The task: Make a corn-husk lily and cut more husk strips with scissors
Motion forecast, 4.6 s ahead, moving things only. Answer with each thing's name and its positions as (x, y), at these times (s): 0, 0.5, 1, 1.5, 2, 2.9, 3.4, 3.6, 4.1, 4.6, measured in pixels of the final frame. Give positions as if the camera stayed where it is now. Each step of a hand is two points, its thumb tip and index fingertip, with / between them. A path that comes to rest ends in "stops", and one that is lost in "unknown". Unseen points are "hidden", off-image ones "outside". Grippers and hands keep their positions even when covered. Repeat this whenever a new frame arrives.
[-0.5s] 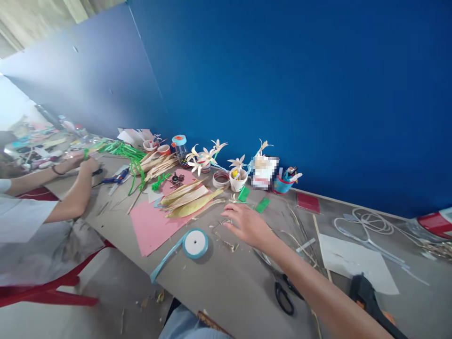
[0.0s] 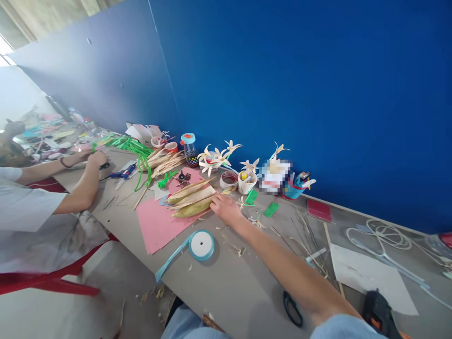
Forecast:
pale corn husk piece: (198, 197) (227, 233) (308, 269) (306, 257) (303, 259) (306, 265) (308, 276) (305, 274) (305, 274) (361, 268)
right hand: (215, 207)/(212, 212) (226, 229)/(229, 230) (305, 275)/(286, 266) (291, 269)/(291, 273) (288, 269)/(288, 279) (287, 273)/(284, 279) (280, 278)/(282, 284) (280, 277)/(281, 283) (278, 280)/(281, 289) (334, 258)/(332, 265)

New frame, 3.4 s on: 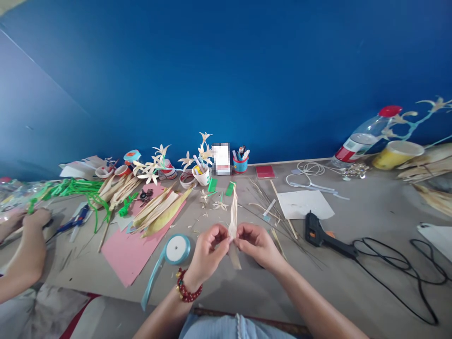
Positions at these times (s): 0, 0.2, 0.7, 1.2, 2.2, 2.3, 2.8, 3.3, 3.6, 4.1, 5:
pale corn husk piece: (233, 226) (232, 226) (232, 226) (269, 202) (255, 223) (261, 226) (239, 250) (295, 225) (307, 226) (292, 228) (271, 233)
narrow corn husk strip: hidden hidden hidden (162, 248) (224, 233) (218, 233) (217, 250) (208, 243) (179, 215) (168, 210) (177, 216)
left hand: (230, 236)/(229, 242) (230, 238)/(229, 246) (229, 239)/(227, 250) (162, 256)/(164, 267) (222, 234)/(222, 241) (217, 235)/(218, 242) (220, 254)/(219, 259) (213, 255)/(214, 258) (176, 224)/(182, 227) (160, 217)/(168, 208) (150, 257)/(151, 242)
right hand: (233, 239)/(238, 243) (234, 239)/(238, 243) (236, 242)/(238, 248) (269, 204)/(270, 209) (259, 218)/(254, 214) (264, 224)/(262, 225) (224, 239)/(217, 239) (277, 214)/(272, 216) (284, 215)/(278, 215) (274, 217)/(269, 220) (262, 225)/(256, 226)

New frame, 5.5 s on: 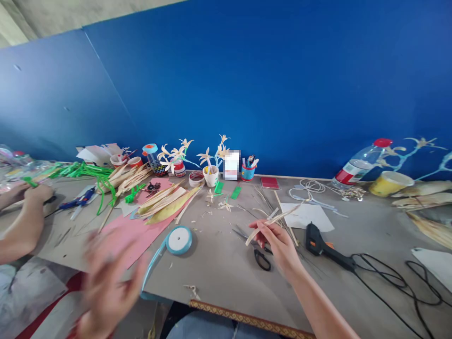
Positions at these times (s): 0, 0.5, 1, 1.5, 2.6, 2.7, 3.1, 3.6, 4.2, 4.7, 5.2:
pale corn husk piece: (274, 220) (255, 213) (258, 216) (247, 207) (253, 212) (251, 212) (253, 213) (247, 206) (248, 207) (251, 210) (244, 205)
wooden stick: (286, 218) (286, 218) (286, 218) (286, 218) (286, 218) (284, 212) (290, 195) (328, 178) (319, 187) (323, 158) (232, 209)
left hand: (135, 270)/(133, 245) (244, 238)/(239, 244) (243, 240)/(239, 243) (233, 227)/(235, 231) (233, 229)/(234, 234) (234, 229)/(234, 234) (235, 229)/(233, 234) (232, 225)/(230, 229) (231, 227)/(230, 231) (234, 229)/(232, 234) (230, 223)/(229, 228)
right hand: (259, 222)/(250, 226) (251, 228)/(245, 231) (246, 229)/(246, 234) (284, 226)/(283, 231) (297, 218)/(297, 220) (293, 220)/(294, 223) (307, 205)/(304, 202) (349, 194)/(346, 190) (320, 207)/(319, 206) (313, 180)/(320, 169) (243, 224)/(241, 232)

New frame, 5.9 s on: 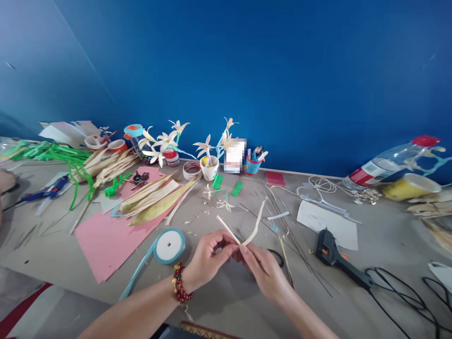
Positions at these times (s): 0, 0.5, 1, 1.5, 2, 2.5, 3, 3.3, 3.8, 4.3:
pale corn husk piece: (255, 229) (256, 228) (249, 231) (245, 237) (246, 234) (245, 245) (261, 253) (233, 209) (235, 210) (250, 225)
wooden stick: (237, 240) (241, 242) (239, 248) (240, 258) (239, 261) (239, 268) (260, 260) (385, 253) (347, 237) (240, 248)
left hand: (238, 244)/(239, 250) (240, 249)/(240, 254) (239, 256)/(240, 257) (238, 260)/(238, 265) (236, 263)/(240, 268) (238, 269)/(243, 277) (233, 249)/(232, 254) (227, 229)/(224, 234) (221, 233)/(222, 236) (234, 250)/(235, 254)
right hand: (240, 246)/(242, 263) (243, 247)/(241, 268) (241, 250)/(242, 272) (247, 260)/(253, 287) (244, 264)/(250, 283) (246, 269)/(256, 296) (263, 263)/(274, 292) (353, 250)/(343, 283) (322, 242)/(313, 239) (243, 256)/(239, 265)

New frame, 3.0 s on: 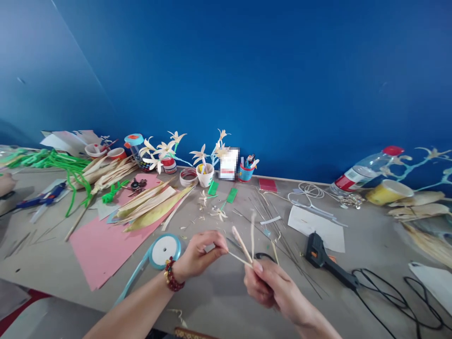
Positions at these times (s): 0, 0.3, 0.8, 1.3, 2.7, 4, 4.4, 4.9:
pale corn husk piece: (251, 252) (226, 212) (227, 213) (241, 227) (237, 221) (243, 253) (263, 267) (241, 231)
wooden stick: (249, 259) (351, 245) (323, 233) (231, 249) (292, 231) (241, 260) (272, 265) (296, 231)
left hand: (225, 250)/(224, 255) (221, 232)/(218, 237) (214, 235)/(215, 238) (227, 251)/(227, 255) (223, 235)/(220, 240) (231, 259)/(231, 261) (229, 249)/(228, 255) (228, 241)/(225, 244)
right hand: (251, 261)/(263, 289) (327, 244)/(322, 275) (304, 239)/(296, 238) (235, 256)/(231, 266) (294, 229)/(286, 241) (243, 261)/(253, 290) (275, 269)/(288, 301) (271, 229)/(262, 226)

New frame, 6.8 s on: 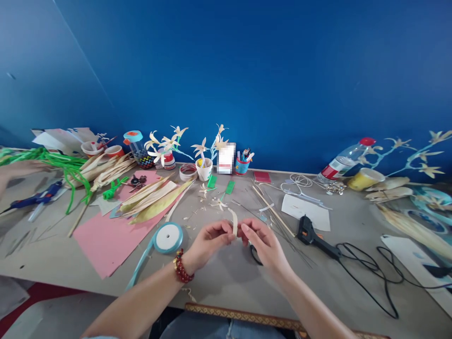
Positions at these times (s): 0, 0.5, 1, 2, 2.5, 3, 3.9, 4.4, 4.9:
pale corn husk piece: (234, 222) (230, 222) (223, 212) (228, 215) (226, 211) (223, 213) (212, 214) stops
black-handled scissors: (254, 253) (254, 253) (254, 253) (254, 253) (256, 243) (265, 245) (238, 237) (229, 239) (229, 238)
left hand: (234, 235)/(231, 240) (231, 232)/(229, 235) (223, 220)/(221, 225) (228, 236)/(228, 238) (227, 232)/(226, 236) (225, 225)/(223, 228) (219, 223)/(215, 228) (217, 217)/(215, 225) (217, 217)/(216, 224)
right hand: (242, 226)/(238, 232) (219, 246)/(223, 256) (364, 243)/(358, 264) (289, 215)/(286, 200) (267, 249)/(266, 246) (261, 255)/(259, 252) (230, 249)/(235, 249) (227, 254)/(232, 254) (226, 250)/(233, 255)

